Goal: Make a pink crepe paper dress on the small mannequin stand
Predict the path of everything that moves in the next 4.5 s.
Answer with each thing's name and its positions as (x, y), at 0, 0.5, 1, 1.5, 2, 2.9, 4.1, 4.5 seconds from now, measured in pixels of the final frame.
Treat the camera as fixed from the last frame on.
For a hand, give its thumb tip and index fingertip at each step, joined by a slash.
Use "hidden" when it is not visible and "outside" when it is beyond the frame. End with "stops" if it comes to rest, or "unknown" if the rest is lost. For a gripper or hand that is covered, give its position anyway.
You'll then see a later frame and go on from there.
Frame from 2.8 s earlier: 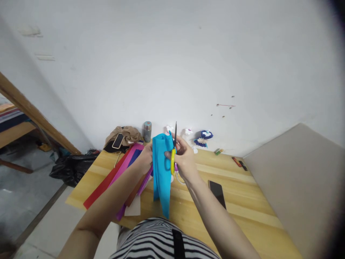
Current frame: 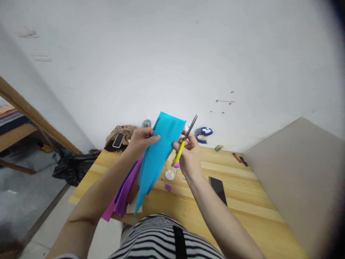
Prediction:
blue crepe paper sheet: (158, 153) (133, 151) (149, 153) (159, 154) (159, 151) (160, 153) (164, 121) (159, 156)
scissors with yellow and red handles: (184, 141) (174, 200) (176, 197) (179, 199) stops
left hand: (163, 137)/(155, 140) (143, 143)/(137, 140) (156, 145)/(148, 146) (162, 146)/(155, 150) (159, 140)/(155, 145) (161, 135)/(157, 142) (167, 145)/(166, 126) (161, 138)/(162, 135)
right hand: (172, 141)/(179, 132) (174, 204)/(167, 193) (176, 197)/(175, 194) (168, 153)/(170, 146) (168, 143)/(170, 145) (163, 129)/(167, 136) (158, 134)/(157, 128) (165, 131)/(166, 137)

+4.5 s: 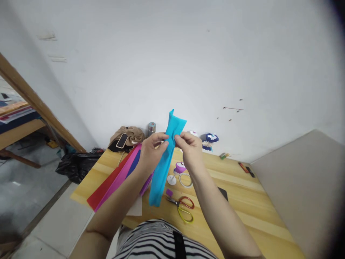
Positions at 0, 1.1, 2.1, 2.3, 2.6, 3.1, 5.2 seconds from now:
blue crepe paper sheet: (165, 160) (169, 160) (174, 167) (175, 160) (175, 159) (176, 162) hidden
right hand: (173, 135)/(173, 141) (172, 142)/(171, 137) (181, 141)/(180, 142) (181, 141)/(180, 142) (179, 142)/(179, 142) (180, 141)/(181, 142) (185, 205)/(182, 199)

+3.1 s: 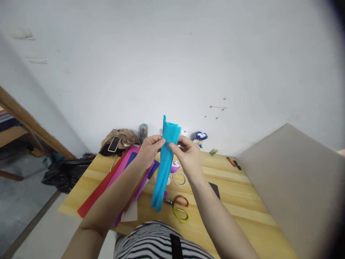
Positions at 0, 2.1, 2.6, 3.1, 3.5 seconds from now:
blue crepe paper sheet: (165, 164) hidden hidden (119, 191) (118, 193)
scissors with yellow and red handles: (176, 205) (174, 205) (174, 207) (167, 204) (162, 201)
right hand: (169, 142)/(170, 143) (180, 204)/(176, 199) (176, 212)/(173, 203) unknown

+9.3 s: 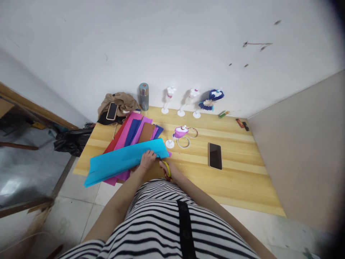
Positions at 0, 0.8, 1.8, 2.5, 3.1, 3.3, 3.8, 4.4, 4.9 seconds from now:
blue crepe paper sheet: (125, 159) (125, 159) (126, 160) (121, 161) (132, 142) (138, 139) (151, 127) (155, 135) (160, 136)
scissors with yellow and red handles: hidden (163, 165) hidden (168, 171) (173, 156) (176, 145) (184, 107) (171, 134) (177, 129)
left hand: (154, 157)/(154, 158) (155, 158)/(155, 159) (155, 154)/(154, 155) (155, 150)/(153, 145) (146, 123)/(145, 120) (154, 115)/(151, 111) (159, 100)/(159, 102) (162, 102)/(164, 99) (171, 107)/(167, 102)

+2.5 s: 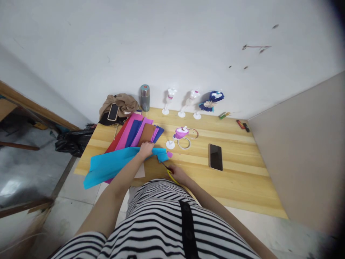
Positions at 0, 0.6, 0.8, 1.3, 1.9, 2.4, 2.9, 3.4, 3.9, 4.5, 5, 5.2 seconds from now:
blue crepe paper sheet: (122, 161) (133, 142) (140, 139) (152, 128) (156, 135) (162, 136) (161, 138) (167, 139) (169, 143) stops
scissors with yellow and red handles: (168, 171) (173, 156) (176, 145) (185, 108) (172, 134) (178, 129) (180, 129) (183, 132) stops
left hand: (156, 151)/(154, 146) (147, 123)/(146, 121) (155, 115)/(153, 112) (161, 101)/(160, 103) (164, 103)/(165, 100) (173, 108)/(168, 103) (171, 109)/(168, 106) (179, 113)/(173, 110) (179, 119)/(174, 117) (176, 120)/(174, 120) (174, 121)/(172, 122) (175, 121)/(172, 122)
right hand: (165, 174)/(167, 171) (164, 160)/(166, 154) (164, 147)/(167, 141) (168, 109)/(172, 106) (160, 135)/(165, 139) (164, 125)/(166, 131) (167, 125)/(165, 128) (169, 127)/(169, 129) (173, 124)/(165, 125) (171, 126)/(171, 130) (170, 127)/(169, 132) (171, 127)/(169, 133)

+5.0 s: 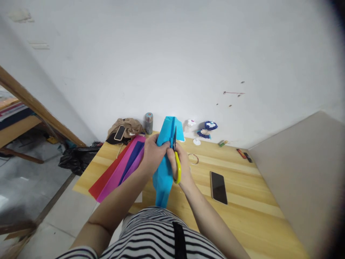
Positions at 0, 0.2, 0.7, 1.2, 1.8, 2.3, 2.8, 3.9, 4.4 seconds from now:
scissors with yellow and red handles: (176, 153) (176, 153) (177, 153) (178, 153) (182, 153) (183, 154) (182, 153) (182, 157) (174, 163)
left hand: (169, 144)/(167, 144) (170, 144)/(167, 144) (171, 144)/(169, 145) (176, 143)/(172, 143) (178, 140)/(174, 142) (176, 142)/(173, 146) (177, 143)/(174, 148) (176, 145)/(174, 146) unknown
right hand: (165, 147)/(166, 152) (166, 148)/(165, 153) (168, 147)/(167, 154) (170, 148)/(167, 153) (173, 147)/(167, 150) (177, 149)/(174, 157) (175, 148)/(174, 158) (173, 149)/(172, 158) (168, 159)/(164, 168)

